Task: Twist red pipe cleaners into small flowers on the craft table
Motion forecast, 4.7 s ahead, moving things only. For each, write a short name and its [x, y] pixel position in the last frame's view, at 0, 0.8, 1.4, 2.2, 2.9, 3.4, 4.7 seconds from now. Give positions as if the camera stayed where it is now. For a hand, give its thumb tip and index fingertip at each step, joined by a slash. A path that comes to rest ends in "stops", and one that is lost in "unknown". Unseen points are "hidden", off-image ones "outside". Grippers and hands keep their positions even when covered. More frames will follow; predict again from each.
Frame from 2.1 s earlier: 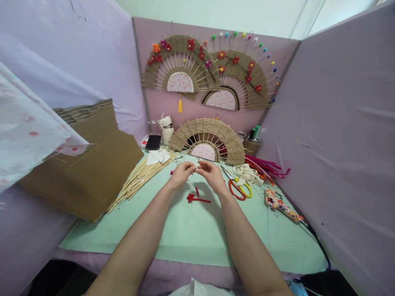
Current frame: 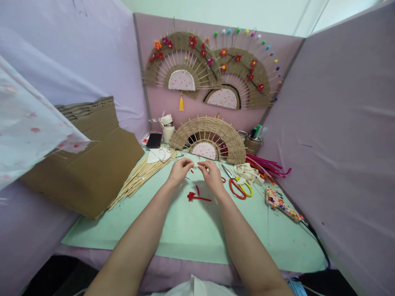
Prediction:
red pipe cleaner flower with stem: [194, 197] [194, 197] [194, 197] [199, 171] [203, 175] [195, 170] [199, 171]
small white flower stamen: [196, 166] [197, 167] [202, 165] hidden hidden [197, 176] [199, 175]
left hand: [195, 163]/[193, 164] [196, 164]/[195, 164] [194, 182]/[199, 179] [198, 170]/[196, 168] [203, 178]/[202, 175] [196, 169]/[195, 169] [196, 174]/[196, 173]
right hand: [200, 165]/[197, 165] [200, 165]/[199, 169] [205, 163]/[204, 167] [213, 165]/[210, 167] [212, 169]/[213, 170] [201, 175]/[199, 178] [203, 173]/[201, 175]

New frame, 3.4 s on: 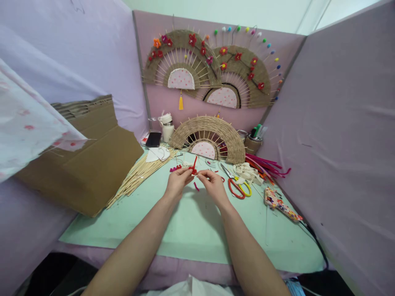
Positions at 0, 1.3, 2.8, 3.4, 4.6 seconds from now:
red pipe cleaner flower with stem: [194, 169] [197, 171] [197, 174] [197, 173] [201, 180]
left hand: [194, 169]/[194, 169] [195, 174]/[195, 172] [196, 175]/[194, 174] [196, 176]/[195, 173] [202, 181]/[201, 182]

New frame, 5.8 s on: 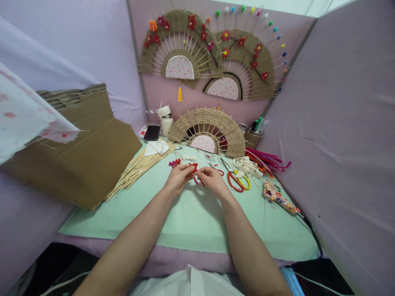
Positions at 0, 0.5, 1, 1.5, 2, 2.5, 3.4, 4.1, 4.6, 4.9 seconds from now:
right hand: [197, 171]/[197, 176] [198, 172]/[200, 174] [199, 175]/[201, 176] [201, 166]/[200, 169] [201, 168]/[202, 173] [198, 166]/[198, 172] [196, 168]/[195, 172] [203, 167]/[201, 161] [199, 169]/[198, 167] [198, 167]/[199, 166]

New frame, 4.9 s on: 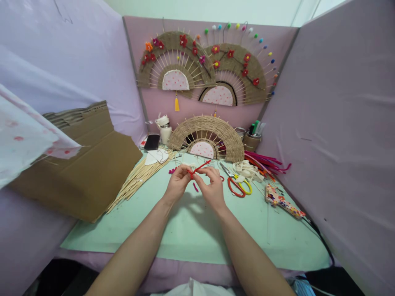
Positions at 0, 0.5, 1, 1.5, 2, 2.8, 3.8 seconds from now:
left hand: [193, 173]/[191, 172] [194, 173]/[193, 173] [196, 174]/[193, 174] [200, 180]/[198, 175] [201, 180]/[199, 175] [197, 178]/[193, 176] [198, 181]/[199, 176]

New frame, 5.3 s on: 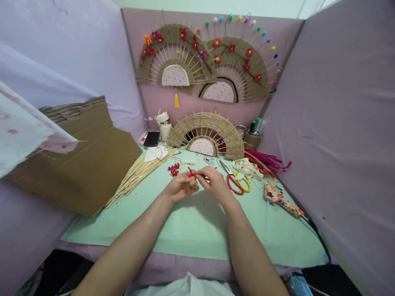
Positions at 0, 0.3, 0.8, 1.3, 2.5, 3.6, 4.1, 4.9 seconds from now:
red pipe cleaner flower with stem: [192, 174] [193, 176] [192, 184] [189, 171] [195, 174] stops
left hand: [194, 178]/[194, 173] [196, 180]/[194, 174] [195, 180]/[195, 182] [188, 174]/[187, 169] [194, 173]/[194, 172] stops
right hand: [198, 176]/[194, 178] [199, 174]/[197, 179] [195, 181]/[198, 186] [202, 170]/[199, 166] [199, 171]/[196, 177] [196, 175]/[197, 180] [196, 173]/[197, 175] [195, 173]/[195, 177]

